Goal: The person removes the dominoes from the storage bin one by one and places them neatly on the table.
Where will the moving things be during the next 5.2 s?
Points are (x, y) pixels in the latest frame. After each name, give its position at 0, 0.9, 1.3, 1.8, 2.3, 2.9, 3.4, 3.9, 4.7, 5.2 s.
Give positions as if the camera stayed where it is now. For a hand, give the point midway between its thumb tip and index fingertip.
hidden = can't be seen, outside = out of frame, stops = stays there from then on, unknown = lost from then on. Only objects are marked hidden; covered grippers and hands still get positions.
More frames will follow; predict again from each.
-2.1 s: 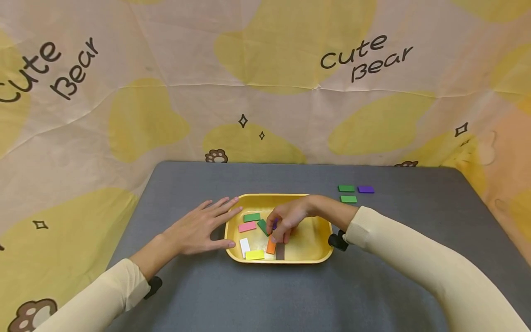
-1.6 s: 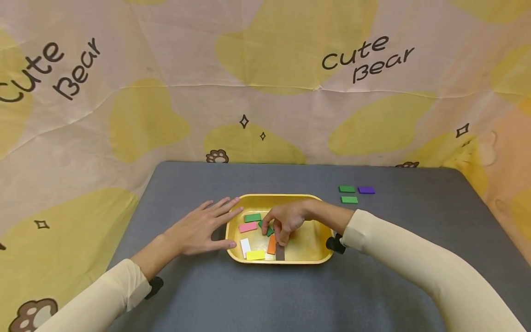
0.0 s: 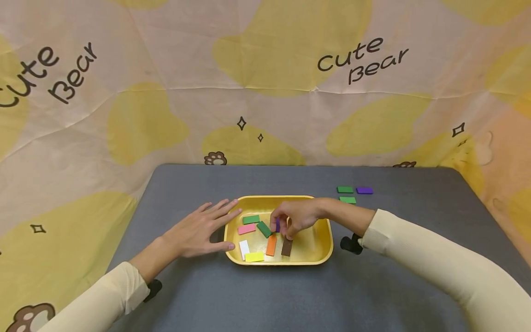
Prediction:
brown domino: (286, 247) (316, 209) (336, 194) (361, 194) (367, 199) stops
right hand: (280, 236) (315, 203) (337, 190) (361, 191) (369, 194) (371, 197) (370, 197) (370, 200) (371, 201) (371, 196)

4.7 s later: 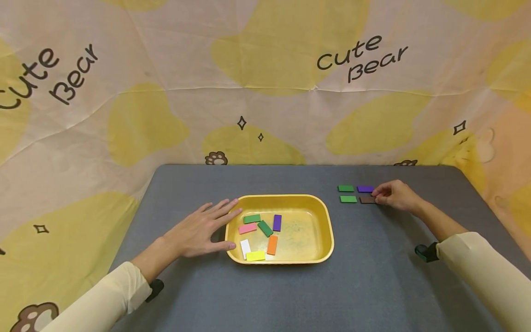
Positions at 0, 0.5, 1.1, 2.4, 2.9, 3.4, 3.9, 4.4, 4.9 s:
purple domino: (277, 222) (277, 222) (277, 222) (277, 222) (278, 224) (276, 227) (276, 227) (280, 232) (280, 233)
right hand: (372, 200) (371, 195) (327, 183) (276, 217) (272, 223) (270, 227) (270, 225) (276, 230) (276, 230)

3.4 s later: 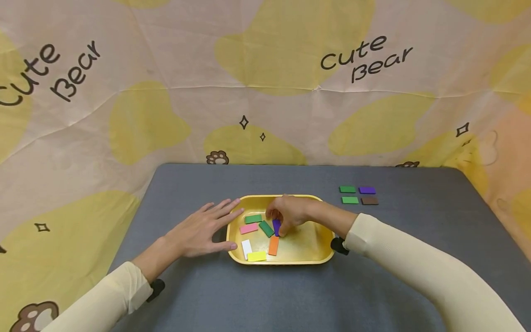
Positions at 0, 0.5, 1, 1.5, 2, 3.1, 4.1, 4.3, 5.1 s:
purple domino: (277, 227) (278, 227) (281, 232) (281, 233) (282, 234) (284, 235) (310, 197) (319, 188) (345, 197)
right hand: (271, 228) (271, 225) (277, 230) (278, 230) (279, 231) (281, 228) (311, 193) (321, 185) (349, 196)

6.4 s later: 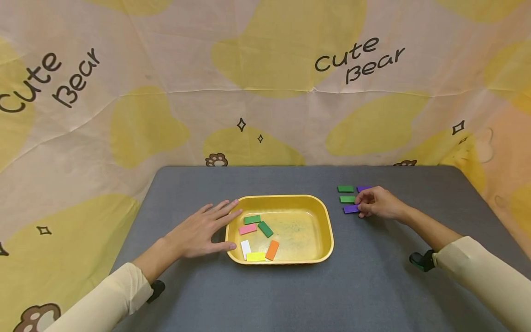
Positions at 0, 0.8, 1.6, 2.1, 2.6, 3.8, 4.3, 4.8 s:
right hand: (355, 209) (354, 206) (346, 191) (312, 189) (287, 212) (268, 238) (263, 242) (260, 244)

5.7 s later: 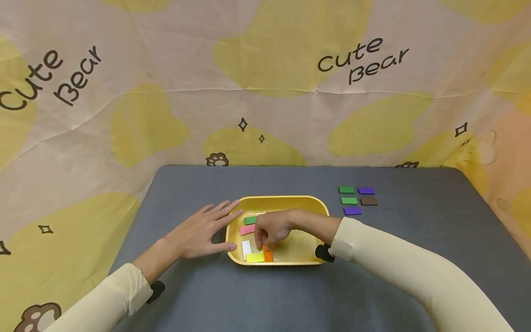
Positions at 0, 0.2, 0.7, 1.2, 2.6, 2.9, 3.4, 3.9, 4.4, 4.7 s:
orange domino: (268, 255) (273, 254) (289, 252) (304, 234) (371, 208) stops
right hand: (262, 250) (268, 251) (286, 246) (304, 228) (372, 208) (375, 209) (375, 209) (376, 208) (376, 211) (376, 212)

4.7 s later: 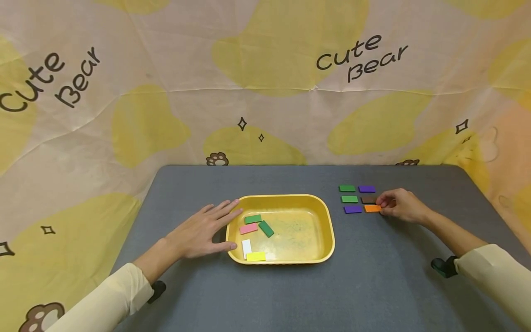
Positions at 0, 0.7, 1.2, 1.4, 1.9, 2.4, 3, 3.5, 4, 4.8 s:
dark green domino: (266, 228) (266, 228) (266, 228) (266, 228) (266, 228) (266, 228) (271, 239) (274, 251) stops
right hand: (376, 210) (362, 190) (304, 200) (289, 208) (275, 221) (263, 224) (261, 230) (265, 240) (265, 245) (269, 248)

